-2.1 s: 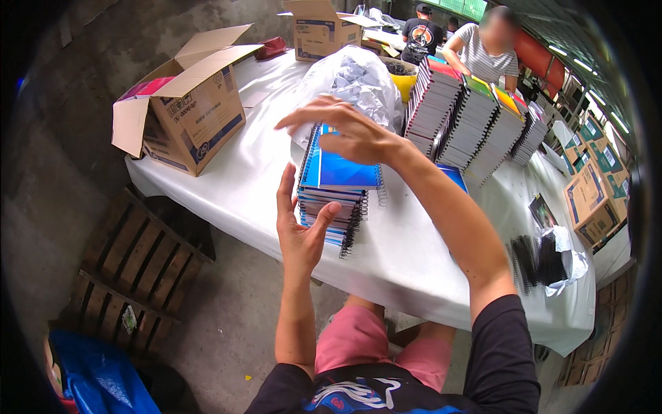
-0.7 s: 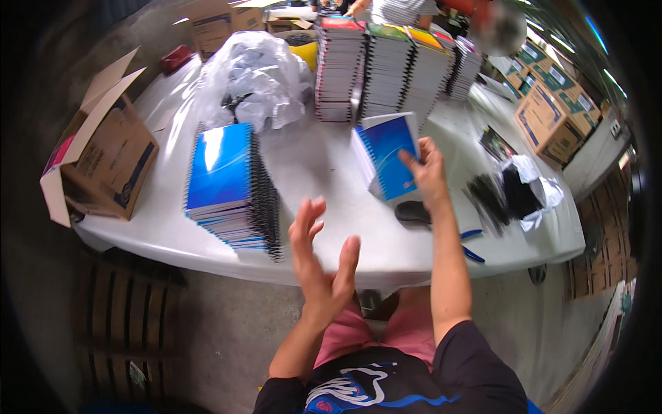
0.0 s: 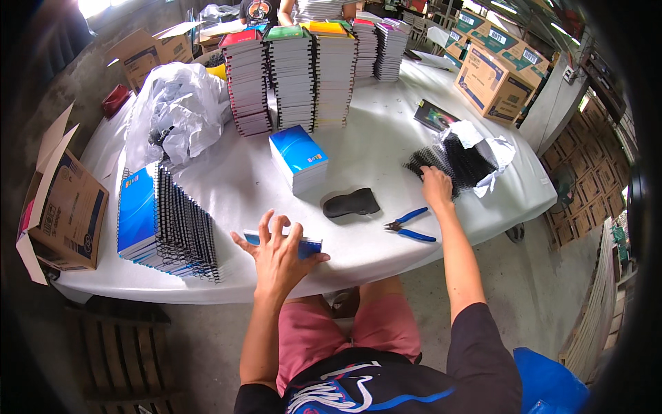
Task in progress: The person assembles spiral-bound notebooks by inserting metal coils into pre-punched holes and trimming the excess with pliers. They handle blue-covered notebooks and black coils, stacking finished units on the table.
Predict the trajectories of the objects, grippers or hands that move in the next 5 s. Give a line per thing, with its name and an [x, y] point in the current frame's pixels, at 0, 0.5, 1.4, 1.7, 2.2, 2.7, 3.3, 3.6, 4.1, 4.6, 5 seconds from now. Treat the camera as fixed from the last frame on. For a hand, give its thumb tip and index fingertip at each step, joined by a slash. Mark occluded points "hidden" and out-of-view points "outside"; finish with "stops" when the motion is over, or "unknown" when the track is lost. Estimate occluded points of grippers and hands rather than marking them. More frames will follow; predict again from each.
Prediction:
blue notebook: [283, 245] [290, 250] [298, 244] [298, 242] [297, 241] [302, 248] [309, 250] [319, 253] [317, 251] [320, 248] [313, 240]
black spiral coil: [424, 166] [398, 201] [354, 241] [356, 241] [357, 239] [359, 251] [353, 255] [357, 256] [336, 249] [329, 239] [320, 226]
black rubber pad: [351, 204] [351, 204] [351, 204] [351, 204] [351, 204] [364, 242] [332, 225] [337, 223] [327, 219] [322, 204] [330, 208]
left hand: [323, 254]/[298, 239] [327, 247]/[298, 243] [330, 247]/[302, 236] [326, 243]/[300, 236] [329, 247]/[300, 234] [329, 254]/[296, 242] [327, 256]/[296, 244] [329, 256]/[286, 231] [326, 253]/[276, 230] [314, 241]/[278, 228] [295, 241]/[252, 221]
right hand: [428, 177]/[424, 170] [382, 205]/[373, 191] [329, 249]/[329, 232] [321, 251]/[329, 236] [325, 240]/[334, 243] [353, 244]/[345, 238] [341, 225]/[327, 220] [330, 233]/[320, 223] [322, 230]/[312, 223] [334, 209]/[326, 187] [407, 238]/[416, 212]

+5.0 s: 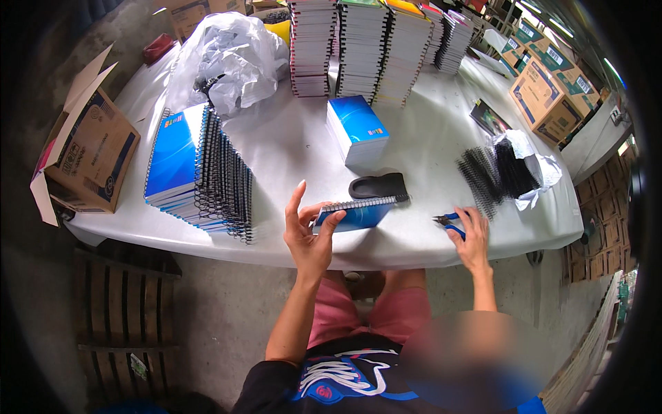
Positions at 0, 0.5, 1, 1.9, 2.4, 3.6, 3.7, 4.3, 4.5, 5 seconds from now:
blue notebook: [355, 215] [348, 203] [349, 201] [184, 141] [178, 148] [170, 148] stops
blue notebook: [358, 119] [358, 119] [358, 119] [358, 119] [358, 119] [365, 109] [366, 108] [369, 105] [387, 104] [401, 113]
black spiral coil: [364, 203] [358, 194] [360, 192] [150, 136] [153, 152] [147, 150] stops
blue-handled pliers: [453, 224] [388, 242] [374, 255] [446, 219] stops
left hand: [341, 213]/[299, 184] [343, 216]/[292, 200] [345, 217]/[301, 211] [162, 201]/[127, 196] [157, 172]/[151, 160] [343, 136]/[327, 119] [346, 131]/[328, 114] [355, 119]/[350, 112] [367, 115]/[360, 113] [375, 121]/[372, 118]
right hand: [445, 232]/[458, 209] [370, 258]/[370, 229] [378, 249]/[359, 237] [219, 89]/[233, 63] [195, 111]/[206, 80] [373, 118]/[389, 116] [374, 117]/[389, 115] [378, 118]/[382, 114] [395, 117]/[392, 112] [411, 130]/[406, 121]

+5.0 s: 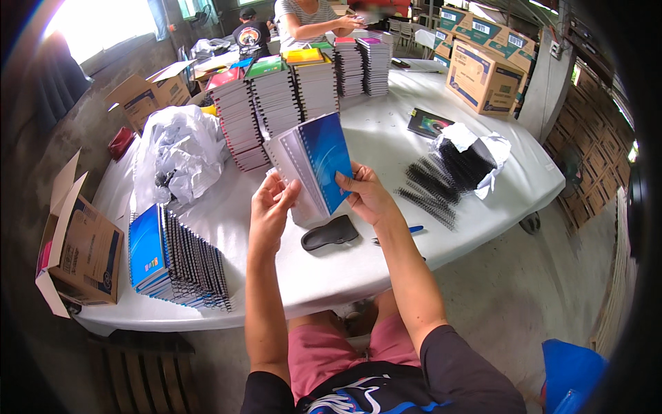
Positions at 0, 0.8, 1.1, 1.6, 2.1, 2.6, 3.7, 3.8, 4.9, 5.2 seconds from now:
blue notebook: [319, 166] [360, 150] [358, 182] [293, 271] [295, 275] [298, 277] [297, 282] [297, 283] [302, 281] [306, 284]
black spiral coil: hidden hidden hidden [424, 188] [373, 236] [358, 265] [349, 268] [349, 268] [361, 277] [359, 283]
black rubber pad: [330, 234] [330, 234] [330, 234] [330, 234] [330, 234] [330, 234] [330, 234] [330, 234] [361, 270] [344, 281]
left hand: [299, 181]/[298, 178] [299, 173]/[258, 165] [321, 186]/[305, 177] [322, 282]/[299, 267] [332, 269]/[305, 268] [334, 271]/[304, 269] [331, 278]/[307, 273] [330, 278]/[307, 273] [332, 285]/[305, 272] [333, 286]/[304, 276]
right hand: [336, 176]/[330, 169] [365, 164]/[367, 161] [358, 200]/[362, 197] [417, 194]/[413, 184] [362, 244]/[349, 233] [341, 268]/[334, 266] [326, 272]/[334, 270] [327, 270]/[337, 270] [352, 261]/[337, 263] [346, 269]/[332, 268]

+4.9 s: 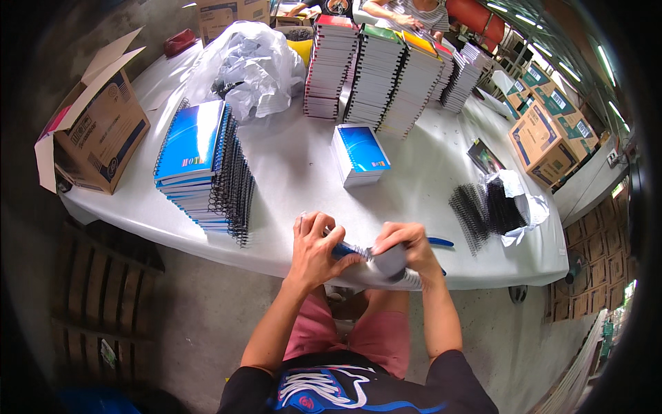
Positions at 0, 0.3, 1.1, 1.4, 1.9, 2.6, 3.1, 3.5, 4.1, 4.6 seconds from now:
blue notebook: [336, 245] [340, 249] [343, 243] [343, 244] [353, 233] [361, 246] [357, 256] [356, 260] [357, 256] [359, 234]
black spiral coil: [390, 265] [387, 270] [366, 250] [366, 258] [366, 222] [375, 238] [371, 259] [370, 265] [368, 250] [365, 227]
black rubber pad: [390, 259] [371, 262] [365, 219] [345, 243] [349, 212] [401, 206] [429, 260] [361, 240] [392, 219] [392, 219]
blue-handled pliers: [437, 249] [437, 249] [437, 249] [437, 249] [437, 249] [437, 249] [437, 249] [437, 249] [437, 249] [417, 254]
left hand: [359, 261]/[339, 238] [360, 263]/[337, 241] [355, 253]/[314, 214] [354, 254]/[314, 214] [354, 240]/[318, 222] [358, 248]/[330, 220] [356, 259]/[330, 225] [354, 262]/[330, 223] [344, 237]/[331, 226] [347, 234]/[341, 222]
right hand: [386, 247]/[376, 241] [379, 252]/[371, 244] [365, 228]/[356, 218] [347, 230]/[341, 219] [351, 242]/[360, 202] [391, 239]/[394, 214] [404, 253]/[402, 237] [362, 238]/[356, 229] [411, 226]/[420, 198] [407, 261]/[415, 236]

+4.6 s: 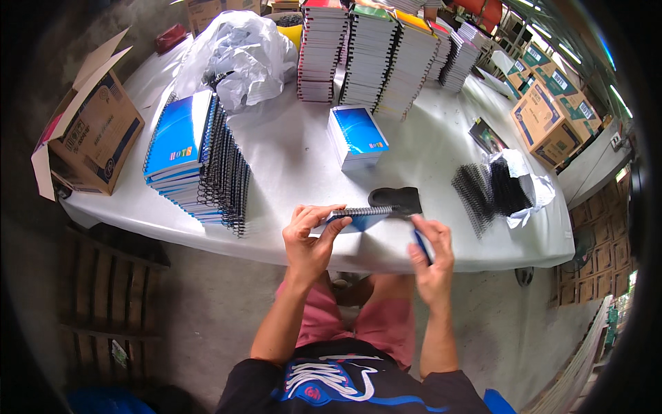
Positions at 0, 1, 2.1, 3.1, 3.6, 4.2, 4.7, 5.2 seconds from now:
blue notebook: [359, 218] [329, 200] [183, 131] [175, 135] stops
blue notebook: [360, 130] [360, 130] [360, 130] [360, 130] [363, 136] [375, 141] [378, 140] [376, 131]
black spiral coil: [364, 211] [328, 180] [214, 145] [202, 132] stops
blue-handled pliers: [419, 238] [423, 233] hidden [440, 228] stops
left hand: [345, 219]/[339, 206] [294, 201]/[286, 188] [196, 184]/[137, 155] [170, 243]/[131, 221] [342, 123]/[321, 106] [359, 129]/[351, 115] [362, 133]/[350, 114] [368, 111]/[354, 88]
right hand: [409, 245]/[417, 218] [408, 235]/[419, 216] [155, 133]/[118, 136] [334, 94]/[346, 86] [364, 133]/[373, 136] [380, 138]/[383, 138] [381, 139]/[384, 136] [387, 132]/[400, 111]

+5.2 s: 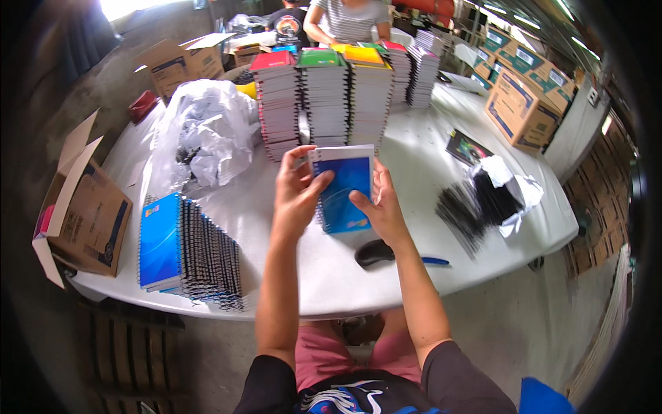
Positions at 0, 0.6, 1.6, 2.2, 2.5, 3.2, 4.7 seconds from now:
blue notebook: [343, 189] [319, 292] [323, 277] [326, 277] [324, 277] [325, 285] [331, 280]
black spiral coil: hidden [454, 211] [383, 276] [386, 278] [383, 279] [387, 290] [375, 295]
black rubber pad: [375, 253] [375, 253] [375, 253] [375, 253] [375, 253] [378, 233] [360, 288]
left hand: [330, 175]/[312, 152] [346, 301]/[336, 269] [360, 279]/[333, 271] [362, 279]/[334, 270] [361, 279]/[332, 272] [357, 293]/[328, 281] [356, 288]/[319, 266]
right hand: [353, 190]/[365, 160] [457, 206]/[451, 189] [368, 280]/[364, 272] [365, 280]/[362, 276] [355, 278]/[362, 275] [391, 233]/[383, 225] [364, 274]/[351, 269]

